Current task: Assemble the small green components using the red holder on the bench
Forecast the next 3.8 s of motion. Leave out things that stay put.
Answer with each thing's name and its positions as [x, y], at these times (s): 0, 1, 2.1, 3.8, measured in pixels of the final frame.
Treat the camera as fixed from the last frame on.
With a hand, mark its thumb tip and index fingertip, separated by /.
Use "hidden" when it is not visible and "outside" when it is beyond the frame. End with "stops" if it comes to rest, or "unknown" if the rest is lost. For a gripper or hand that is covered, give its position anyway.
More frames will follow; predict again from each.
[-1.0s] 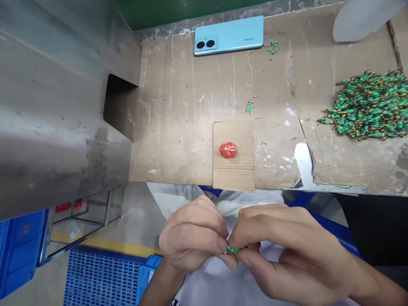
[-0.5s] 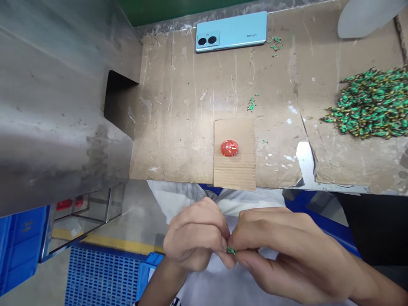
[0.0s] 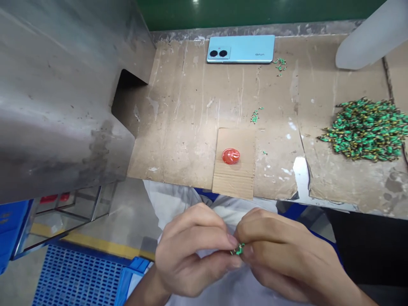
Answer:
small green and gold figurine: [238, 250] [236, 241] [229, 228] hidden
left hand: [247, 267]/[235, 250] [226, 237]/[239, 243] [220, 225]/[234, 234] [228, 231]/[220, 227]
right hand: [244, 253]/[234, 266] [242, 239]/[240, 255] [229, 230]/[236, 237] [236, 223]/[235, 235]

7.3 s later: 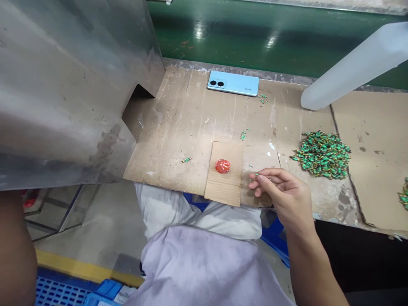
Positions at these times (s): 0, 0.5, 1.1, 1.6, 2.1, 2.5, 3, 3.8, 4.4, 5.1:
small green and gold figurine: hidden hidden [37, 222] [180, 192] [190, 189] [200, 190] [201, 192] [202, 194] [206, 197] [211, 197]
small green and gold figurine: hidden hidden hidden [174, 206] [185, 204] [187, 192] [189, 191] [189, 194] [192, 201] [196, 203]
tiny green plastic part: [257, 174] [253, 170] [253, 174] [253, 177] [243, 173] [234, 165] [231, 167] [229, 166] [243, 181] [241, 193]
right hand: [254, 175]/[256, 176] [251, 172]/[254, 166] [256, 175]/[262, 173] [249, 179]/[252, 180] [242, 174]/[242, 176] [236, 168]/[233, 170] [234, 168]/[231, 171] [233, 168]/[230, 171] [247, 182]/[246, 185] [245, 194]/[244, 196]

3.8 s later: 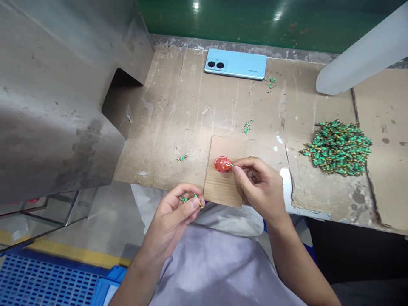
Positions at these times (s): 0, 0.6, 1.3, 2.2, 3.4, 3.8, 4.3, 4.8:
small green and gold figurine: [198, 200] [204, 201] [209, 200] [211, 202] [217, 213] [220, 215] [221, 217] [223, 222]
small green and gold figurine: [184, 200] [188, 206] [193, 207] [191, 208] [195, 214] [195, 214] [194, 218] hidden
tiny green plastic part: [230, 165] [246, 180] [243, 194] [248, 191] [227, 211] [224, 213] hidden hidden
left hand: [202, 198]/[201, 195] [208, 201]/[209, 200] [211, 202]/[214, 199] [212, 205]/[214, 202] [218, 213]/[218, 209] [219, 217]/[222, 212] [220, 219]/[225, 216] [220, 221]/[226, 223]
right hand: [234, 167]/[231, 170] [249, 182]/[249, 185] [247, 194]/[247, 197] [251, 190]/[249, 194] [228, 210]/[228, 217] [225, 212]/[224, 218] [224, 215]/[225, 223] [221, 217]/[225, 223]

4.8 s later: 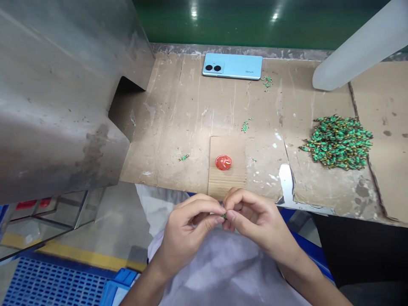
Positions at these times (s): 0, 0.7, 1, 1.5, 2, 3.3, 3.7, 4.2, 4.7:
small green and gold figurine: [224, 216] [224, 225] [223, 227] [222, 228] [222, 228] [225, 230] [227, 233] [226, 232] [230, 233]
left hand: [221, 216]/[227, 217] [227, 227]/[223, 227] [227, 233]/[223, 229] [230, 233]/[223, 229] [226, 231]/[221, 230] [229, 234]/[225, 232] [230, 236]/[228, 234] [233, 238]/[228, 233] [233, 239]/[231, 235]
right hand: [221, 211]/[226, 218] [221, 229]/[222, 224] [224, 230]/[224, 230] [230, 231]/[220, 235] [226, 234]/[218, 237] [230, 227]/[225, 232] [227, 227]/[228, 235] [231, 232]/[234, 237] [233, 231]/[237, 237]

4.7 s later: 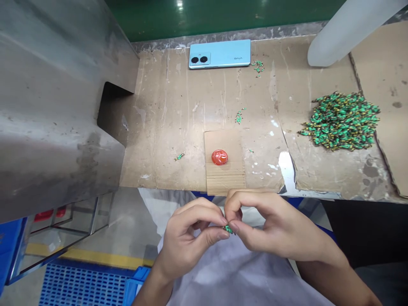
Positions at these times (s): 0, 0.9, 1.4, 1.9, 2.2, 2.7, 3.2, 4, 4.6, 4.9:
small green and gold figurine: [228, 229] [228, 229] [226, 226] [227, 226] [226, 225] [224, 222] [221, 227] [228, 239] [227, 248] [226, 251]
small green and gold figurine: hidden hidden hidden hidden hidden [196, 218] [195, 220] [199, 226] hidden hidden
left hand: [231, 235]/[228, 231] [232, 233]/[228, 229] [230, 232]/[227, 228] [231, 230]/[231, 229] [230, 228]/[227, 224] [227, 223]/[225, 221] [225, 226]/[224, 224] [231, 240]/[232, 235] [237, 260]/[224, 248] [237, 261]/[223, 253]
right hand: [231, 226]/[235, 233] [232, 227]/[236, 235] [232, 225]/[236, 235] [233, 223]/[235, 234] [233, 223]/[234, 232] [232, 217]/[233, 229] [222, 227]/[228, 229] [225, 236]/[227, 233] [222, 244]/[226, 251] [226, 258]/[229, 258]

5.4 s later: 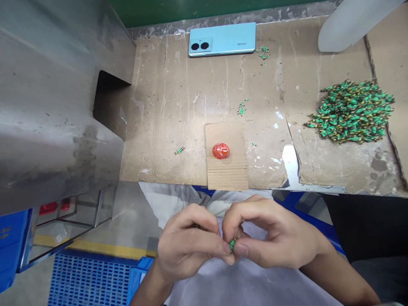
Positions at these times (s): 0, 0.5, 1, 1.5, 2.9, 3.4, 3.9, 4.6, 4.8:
small green and gold figurine: [232, 244] [231, 240] [231, 240] [230, 240] [225, 237] [225, 242] stops
left hand: [235, 253]/[229, 255] [238, 249]/[228, 244] [233, 250]/[224, 247] [228, 240]/[223, 243] [226, 231]/[218, 240] [224, 236]/[219, 243] [223, 236]/[219, 248] [220, 240]/[219, 247] [219, 238]/[218, 249]
right hand: [229, 255]/[229, 254] [229, 245]/[232, 250] [229, 246]/[228, 250] [227, 245]/[226, 245] [222, 239]/[219, 242] [224, 246]/[222, 250] [224, 248]/[220, 249] [224, 248]/[223, 253] [223, 251]/[223, 254]

